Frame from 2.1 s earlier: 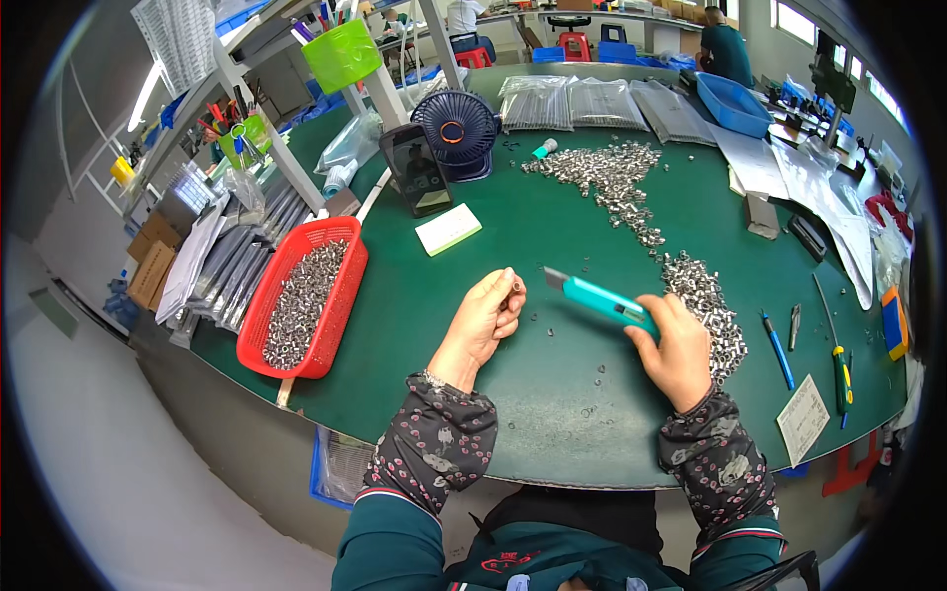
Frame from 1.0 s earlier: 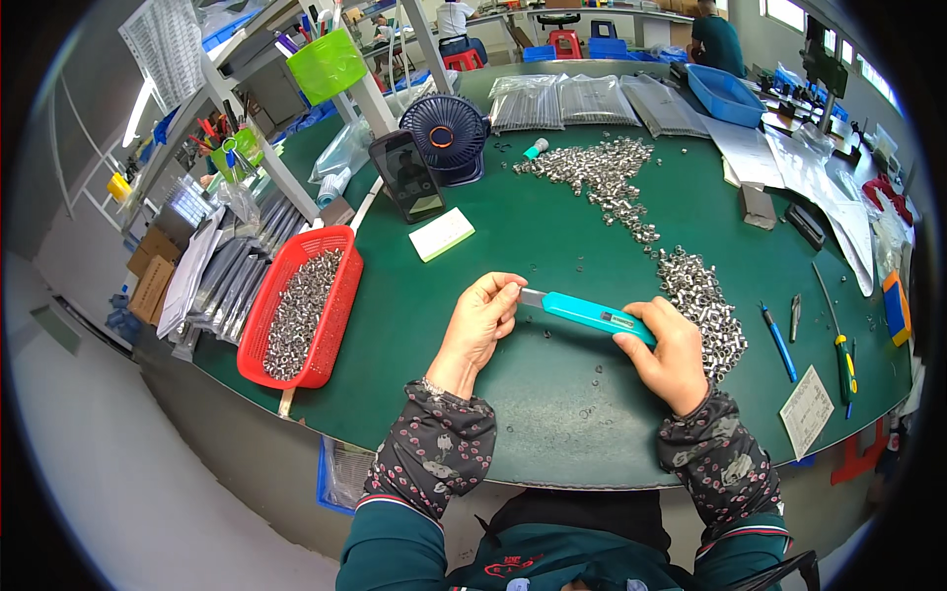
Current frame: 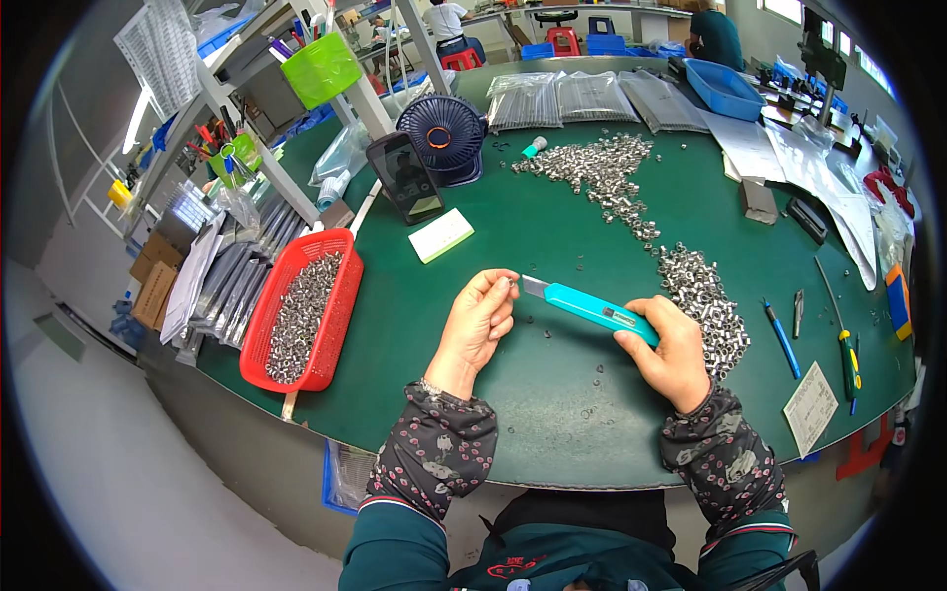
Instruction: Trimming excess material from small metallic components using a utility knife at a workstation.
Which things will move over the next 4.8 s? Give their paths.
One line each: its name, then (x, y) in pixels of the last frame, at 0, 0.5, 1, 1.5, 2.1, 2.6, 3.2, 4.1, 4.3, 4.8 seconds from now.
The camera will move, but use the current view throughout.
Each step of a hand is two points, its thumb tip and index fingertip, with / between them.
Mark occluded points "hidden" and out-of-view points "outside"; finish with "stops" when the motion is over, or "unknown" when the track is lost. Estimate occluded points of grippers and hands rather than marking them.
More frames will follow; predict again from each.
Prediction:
teal utility knife: (590, 307) (587, 313) (588, 316) (604, 293) (588, 309) (586, 313) (607, 285) (750, 203) (754, 199) (684, 217)
small metal component: hidden hidden hidden hidden hidden hidden hidden hidden (642, 276) (572, 284)
left hand: (503, 280)/(512, 276) (502, 280)/(509, 276) (509, 284)/(513, 279) (494, 276)/(505, 277) (503, 281)/(507, 272) (513, 286)/(515, 275) (510, 288)/(516, 285) (649, 289)/(647, 287) (642, 283)/(634, 270) (564, 283)/(566, 278)
right hand: (622, 336)/(632, 313) (618, 339)/(626, 319) (619, 339)/(622, 326) (636, 325)/(648, 302) (619, 338)/(631, 314) (617, 341)/(626, 319) (642, 323)/(656, 295) (745, 241)/(751, 238) (748, 240)/(754, 237) (693, 261)/(701, 245)

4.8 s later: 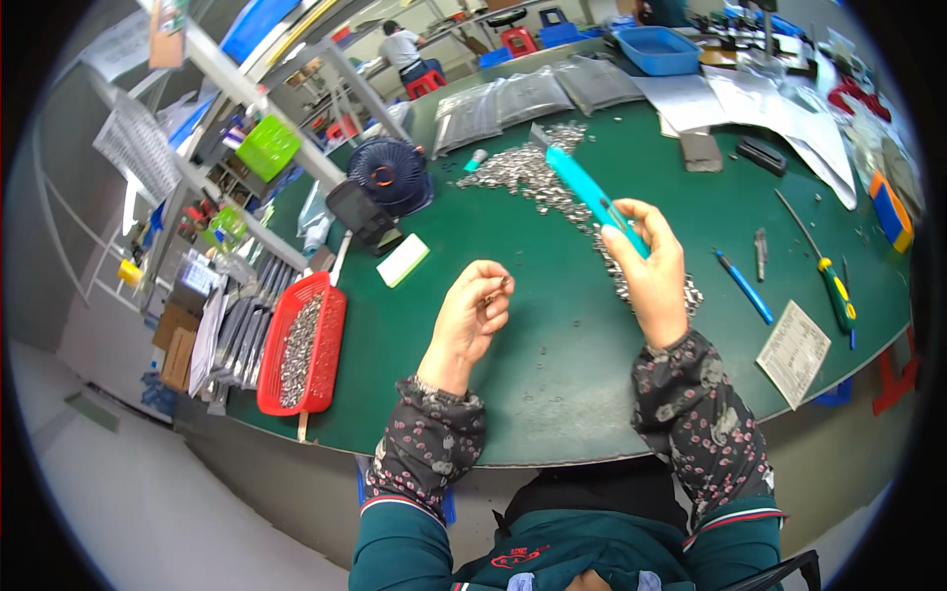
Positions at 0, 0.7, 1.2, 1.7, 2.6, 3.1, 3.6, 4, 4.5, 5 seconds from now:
teal utility knife: (589, 192) (527, 307) (525, 308) (524, 310) (538, 290) (527, 308) (533, 311) (529, 302) (528, 312) (526, 299)
small metal component: (506, 279) (456, 294) (463, 300) (464, 306) (455, 297) (460, 298) (471, 303) (456, 294) (460, 299) (453, 294)
left hand: (497, 280)/(499, 276) (448, 294)/(455, 289) (454, 296)/(464, 298) (452, 295)/(464, 307) (444, 295)/(455, 296) (453, 300)/(458, 293) (461, 302)/(466, 300) (448, 296)/(453, 296) (453, 300)/(458, 295) (446, 295)/(456, 289)
right hand: (606, 231)/(617, 213) (553, 325)/(559, 309) (556, 323)/(562, 299) (558, 326)/(562, 298) (573, 309)/(575, 283) (558, 326)/(566, 303) (559, 333)/(568, 317) (556, 322)/(564, 303) (553, 329)/(561, 315) (554, 320)/(562, 296)

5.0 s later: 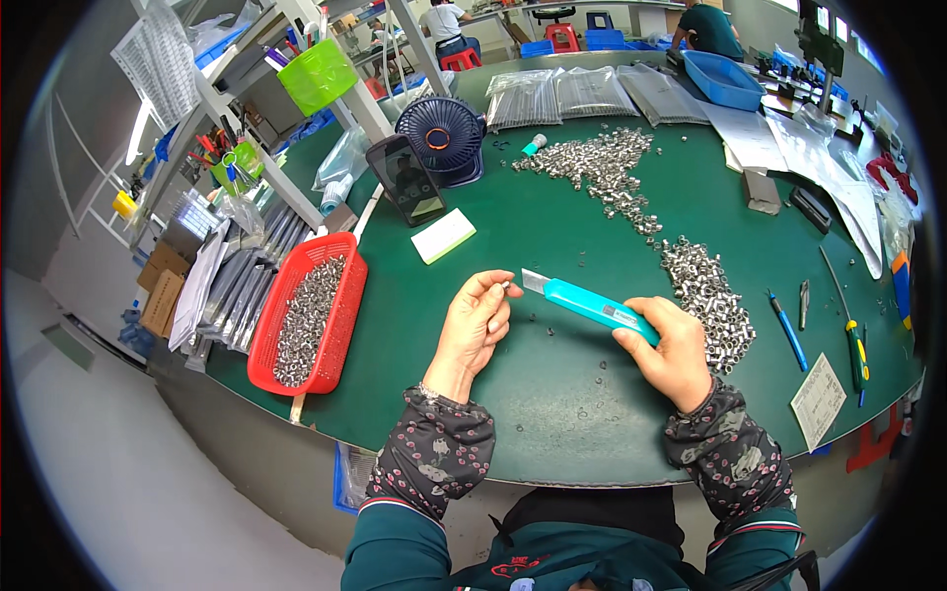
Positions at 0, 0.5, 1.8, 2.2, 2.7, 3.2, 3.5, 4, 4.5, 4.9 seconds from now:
teal utility knife: (592, 306) (583, 318) (622, 264) (651, 243) (783, 223) (778, 216) (721, 195) (588, 309) (580, 314) (580, 319)
small metal component: (505, 285) (512, 288) (450, 286) hidden hidden hidden hidden hidden hidden hidden
small metal component: hidden hidden hidden hidden hidden (672, 321) (632, 310) (495, 280) (508, 282) (514, 292)
left hand: (498, 285)/(508, 280) (505, 290)/(510, 277) (439, 283)/(444, 279) (309, 251)/(314, 254) (640, 308)/(649, 292) (668, 325)/(667, 312) (628, 305)/(624, 298) (487, 281)/(489, 276) (497, 285)/(505, 279) (504, 287)/(514, 288)
right hand: (619, 334)/(630, 311) (611, 342)/(617, 323) (652, 304)/(663, 282) (672, 283)/(681, 264) (769, 239)/(746, 254) (754, 237)/(742, 261) (721, 240)/(698, 249) (616, 344)/(622, 313) (615, 346)/(602, 307) (613, 346)/(601, 311)

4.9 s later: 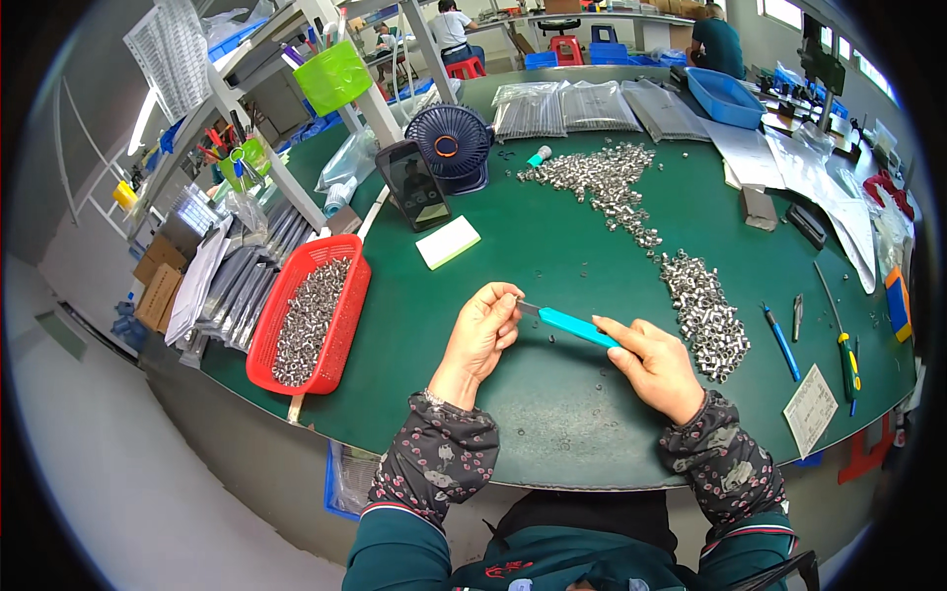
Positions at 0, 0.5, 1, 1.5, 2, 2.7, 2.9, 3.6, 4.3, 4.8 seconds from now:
teal utility knife: (582, 328) (581, 327) (597, 305) (603, 305) (589, 332) (588, 332) (586, 332) (586, 330) (584, 328) (604, 309)
left hand: (508, 295)/(518, 296) (507, 290)/(516, 310) (499, 286)/(510, 303) (506, 293)/(511, 287) (512, 296)/(520, 292) (514, 295)/(524, 304) (512, 295)/(522, 306) (512, 294)/(520, 311) (506, 288)/(509, 315) (496, 284)/(508, 303)
right hand: (613, 355)/(602, 320) (618, 354)/(606, 314) (637, 339)/(627, 299) (644, 337)/(629, 305) (614, 358)/(609, 330) (614, 357)/(611, 328) (614, 357)/(612, 327) (617, 354)/(615, 324) (617, 355)/(616, 323) (637, 336)/(638, 301)

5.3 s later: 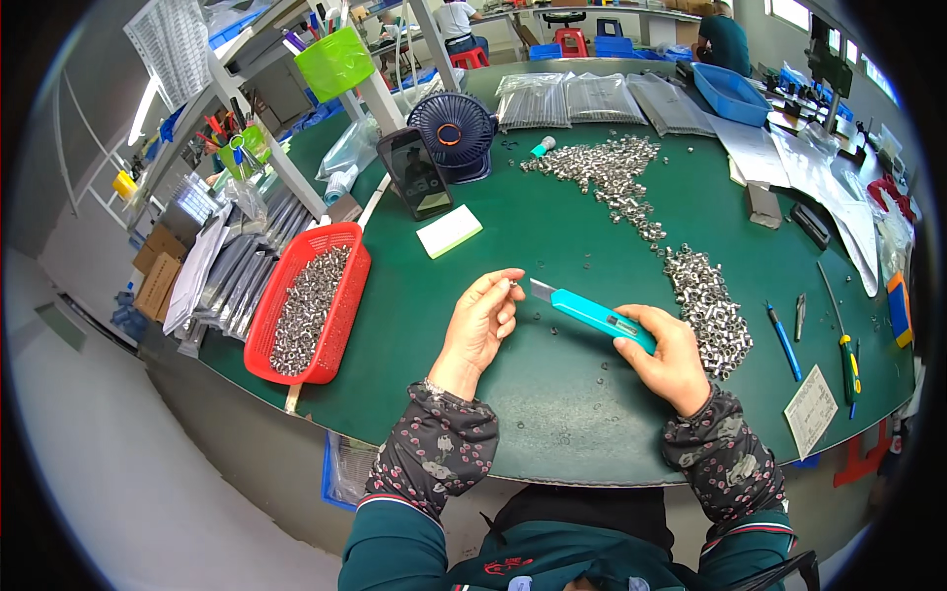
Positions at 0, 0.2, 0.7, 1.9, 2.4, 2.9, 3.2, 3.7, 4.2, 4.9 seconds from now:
teal utility knife: (595, 315) (594, 316) (589, 325) (594, 315) (591, 323) (613, 282) (641, 259) (721, 193) (808, 229) (755, 206)
small metal component: (512, 282) (517, 283) (523, 292) (517, 285) (522, 289) (513, 290) (443, 263) hidden hidden hidden
small metal component: hidden hidden hidden hidden hidden hidden hidden hidden (690, 364) (652, 334)
left hand: (504, 281)/(516, 274) (509, 283)/(520, 278) (514, 286)/(522, 290) (506, 281)/(515, 280) (517, 286)/(522, 282) (505, 286)/(514, 285) (442, 267)/(440, 262) (401, 267)/(403, 267) (683, 371)/(688, 354) (647, 339)/(642, 332)
right hand: (621, 342)/(624, 314) (620, 344)/(623, 317) (614, 353)/(611, 332) (620, 342)/(623, 314) (617, 347)/(615, 323) (645, 317)/(651, 285) (667, 303)/(675, 273) (731, 254)/(725, 232) (807, 264)/(795, 246) (759, 262)/(750, 244)

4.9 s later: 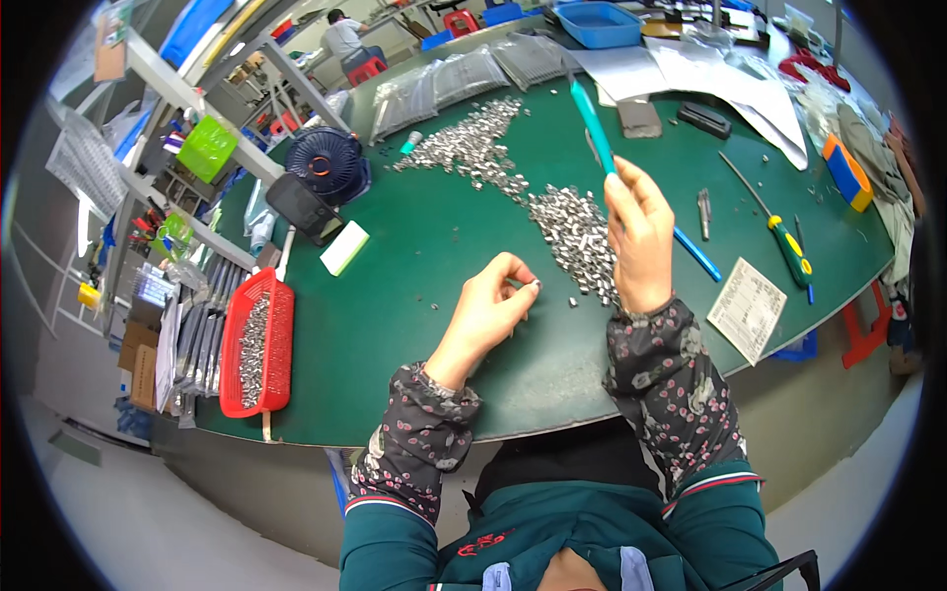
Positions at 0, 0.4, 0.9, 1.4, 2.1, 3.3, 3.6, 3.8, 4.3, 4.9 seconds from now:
teal utility knife: (592, 127) (487, 268) (485, 285) (486, 289) (482, 286) (481, 285) (485, 287) (485, 285) (485, 285) (490, 248)
small metal component: (537, 284) (427, 274) (418, 271) (420, 278) (425, 280) (412, 277) (414, 272) (417, 270) (420, 273) (407, 267)
left hand: (533, 289)/(526, 285) (423, 278)/(425, 267) (411, 273)/(417, 263) (413, 271)/(423, 270) (416, 272)/(429, 280) (406, 272)/(415, 283) (406, 272)/(411, 265) (413, 274)/(414, 264) (414, 275)/(421, 268) (398, 268)/(407, 263)
right hand: (611, 180)/(604, 165) (519, 295)/(516, 266) (517, 305)/(515, 280) (514, 307)/(512, 283) (519, 302)/(512, 273) (526, 304)/(512, 270) (514, 305)/(511, 280) (514, 304)/(512, 284) (520, 301)/(514, 277) (542, 274)/(519, 240)

